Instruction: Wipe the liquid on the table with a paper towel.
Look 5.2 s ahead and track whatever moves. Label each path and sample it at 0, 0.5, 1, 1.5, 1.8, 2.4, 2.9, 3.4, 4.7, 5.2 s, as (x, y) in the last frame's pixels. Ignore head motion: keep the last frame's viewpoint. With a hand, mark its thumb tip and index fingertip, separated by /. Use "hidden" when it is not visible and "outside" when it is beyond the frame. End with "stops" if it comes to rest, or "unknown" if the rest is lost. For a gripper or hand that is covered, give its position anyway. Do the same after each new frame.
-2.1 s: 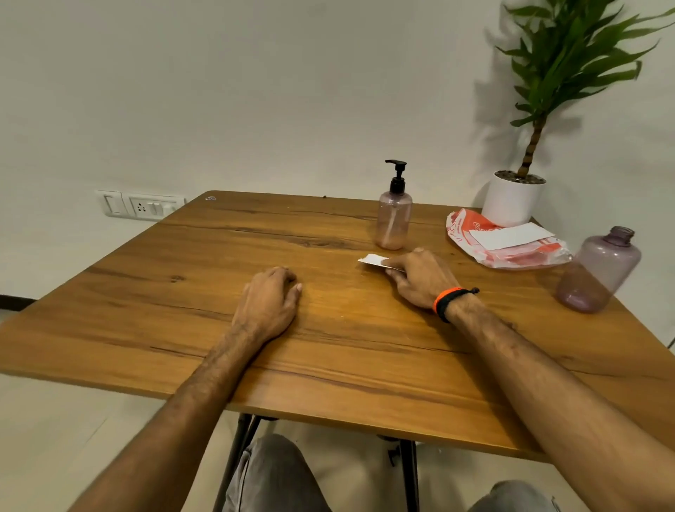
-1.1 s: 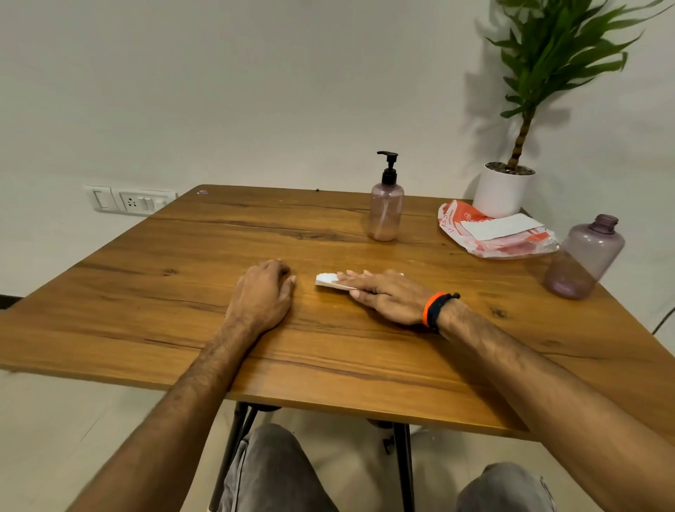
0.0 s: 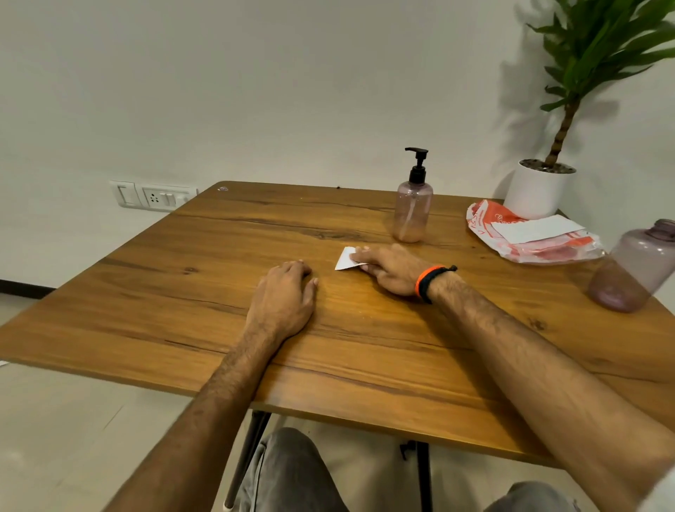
folded white paper towel: (353, 260) (357, 280) (382, 290) (364, 256) (373, 256) (401, 275) (400, 322) (379, 239) (355, 285) (363, 284)
right hand: (365, 264)/(351, 255) (367, 292)/(346, 282) (386, 277)/(368, 287) (379, 260)/(361, 252) (396, 263)/(372, 253) (422, 285)/(398, 272) (415, 326)/(387, 319) (401, 250)/(381, 237) (373, 300)/(358, 288) (386, 287)/(356, 276)

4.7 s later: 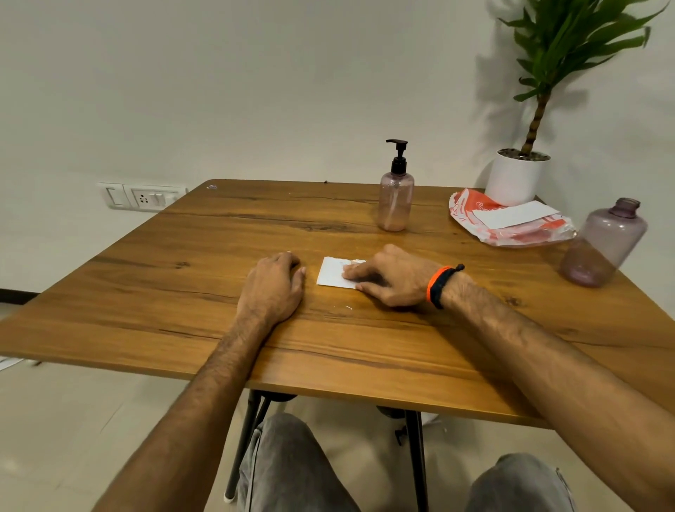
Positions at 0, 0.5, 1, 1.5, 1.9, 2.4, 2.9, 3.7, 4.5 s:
folded white paper towel: (342, 272) (350, 271) (339, 270) (340, 300) (369, 305) (372, 257) (367, 259) (365, 279) (371, 277)
left hand: (303, 268)/(297, 264) (303, 269)/(297, 263) (302, 268)/(297, 264) (302, 268)/(298, 263) (304, 269)/(299, 263) (303, 269)/(299, 266) (308, 256)/(304, 250) (343, 268)/(338, 252) (355, 263)/(332, 245)
right hand: (359, 285)/(344, 276) (371, 273)/(342, 264) (370, 276)/(334, 269) (373, 299)/(333, 293) (376, 301)/(350, 294) (372, 248)/(365, 237) (368, 253)/(369, 243) (373, 260)/(369, 250) (361, 277)/(361, 254)

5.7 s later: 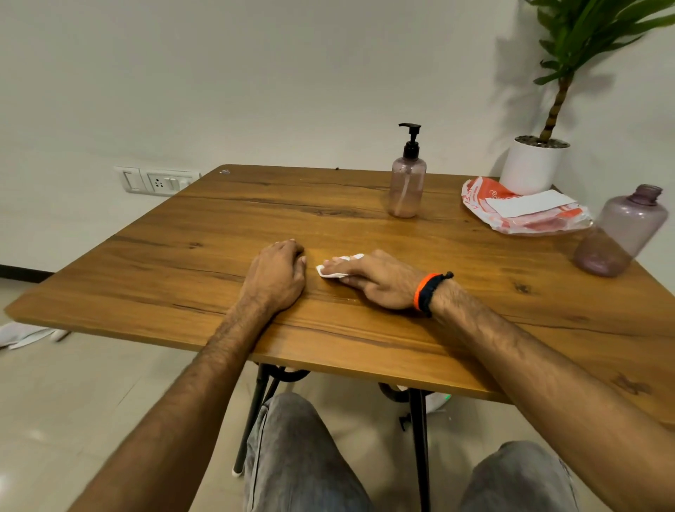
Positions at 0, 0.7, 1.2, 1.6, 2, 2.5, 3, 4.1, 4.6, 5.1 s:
folded white paper towel: (340, 267) (406, 276) (371, 294) (398, 268) (400, 281) (361, 291) (364, 294) (346, 317) (328, 339) (333, 269)
left hand: (302, 260)/(300, 253) (304, 274)/(305, 255) (303, 273)/(304, 256) (301, 272)/(303, 255) (300, 272)/(302, 255) (301, 272)/(304, 256) (301, 271)/(303, 254) (283, 276)/(289, 260) stops
right hand: (344, 277)/(321, 269) (424, 284)/(397, 266) (369, 317)/(345, 280) (402, 261)/(382, 261) (397, 297)/(374, 263) (362, 282)/(339, 275) (363, 304)/(334, 277) (341, 337)/(310, 304) (331, 363)/(286, 329) (348, 273)/(322, 253)

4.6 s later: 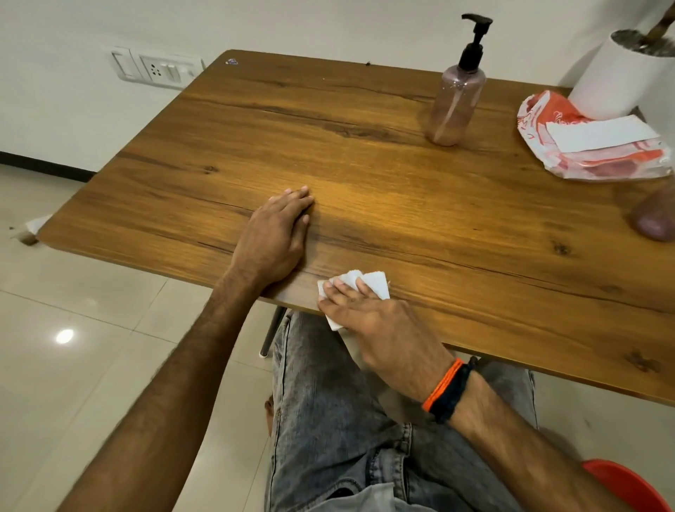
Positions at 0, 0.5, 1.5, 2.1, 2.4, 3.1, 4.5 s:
folded white paper towel: (353, 295) (364, 226) (374, 262) (390, 231) (410, 203) (433, 146) (387, 158)
left hand: (304, 217)/(310, 197) (307, 217)/(311, 194) (305, 218)/(309, 195) (377, 226)/(363, 185) (397, 209)/(385, 171) (322, 198)/(318, 179) (316, 197)/(316, 177)
right hand: (355, 317)/(312, 282) (379, 232)/(353, 208) (379, 236)/(361, 230) (391, 213)/(407, 188) (452, 189)/(434, 213) (451, 156)/(434, 136) (408, 169)/(384, 155)

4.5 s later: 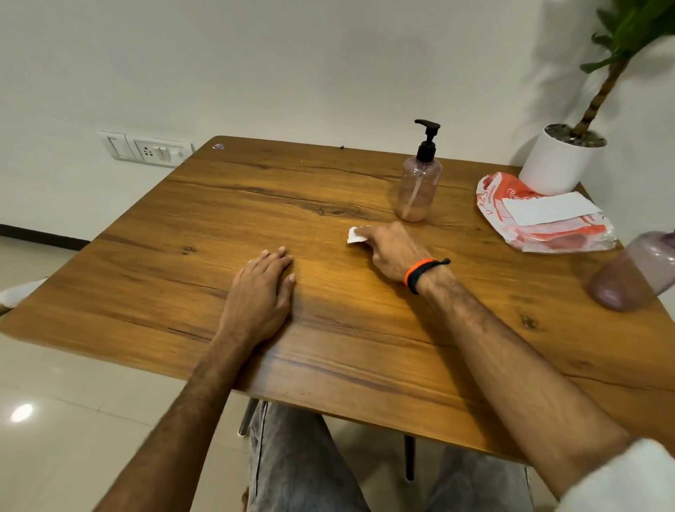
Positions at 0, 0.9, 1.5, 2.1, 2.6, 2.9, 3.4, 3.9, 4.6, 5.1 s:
folded white paper towel: (359, 235) (369, 237) (400, 221) (382, 309) (421, 243) (433, 283) (382, 317) (375, 243) (378, 253) (378, 229)
right hand: (379, 245)/(356, 232) (391, 246)/(365, 237) (417, 226)/(397, 213) (407, 311)/(374, 300) (442, 253)/(416, 240) (453, 298)/(422, 277) (396, 313)/(365, 296) (381, 255)/(369, 248) (372, 257)/(394, 243) (380, 230)/(382, 228)

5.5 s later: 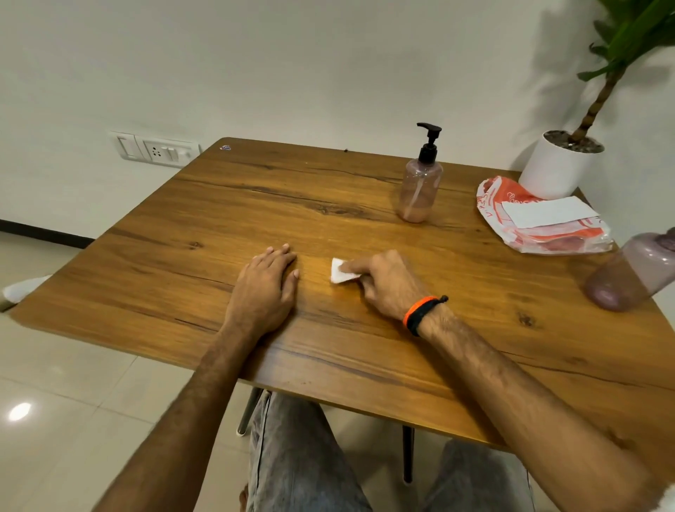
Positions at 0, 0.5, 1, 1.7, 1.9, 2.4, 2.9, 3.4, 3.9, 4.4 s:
folded white paper towel: (345, 271) (340, 236) (336, 290) (361, 285) (381, 279) (340, 295) (304, 373) (297, 399) (317, 407) (334, 407)
left hand: (295, 271)/(294, 252) (294, 271)/(294, 252) (287, 272)/(292, 252) (287, 275)/(292, 256) (277, 287)/(282, 266) (277, 291)/(282, 269) (274, 292)/(280, 269) (268, 298)/(273, 274) stops
right hand: (365, 276)/(341, 265) (365, 241)/(335, 232) (371, 291)/(325, 277) (394, 293)/(352, 273) (406, 284)/(376, 268) (371, 301)/(331, 284) (333, 369)/(289, 359) (316, 403)/(277, 398) (336, 411)/(295, 397) (348, 414)/(314, 386)

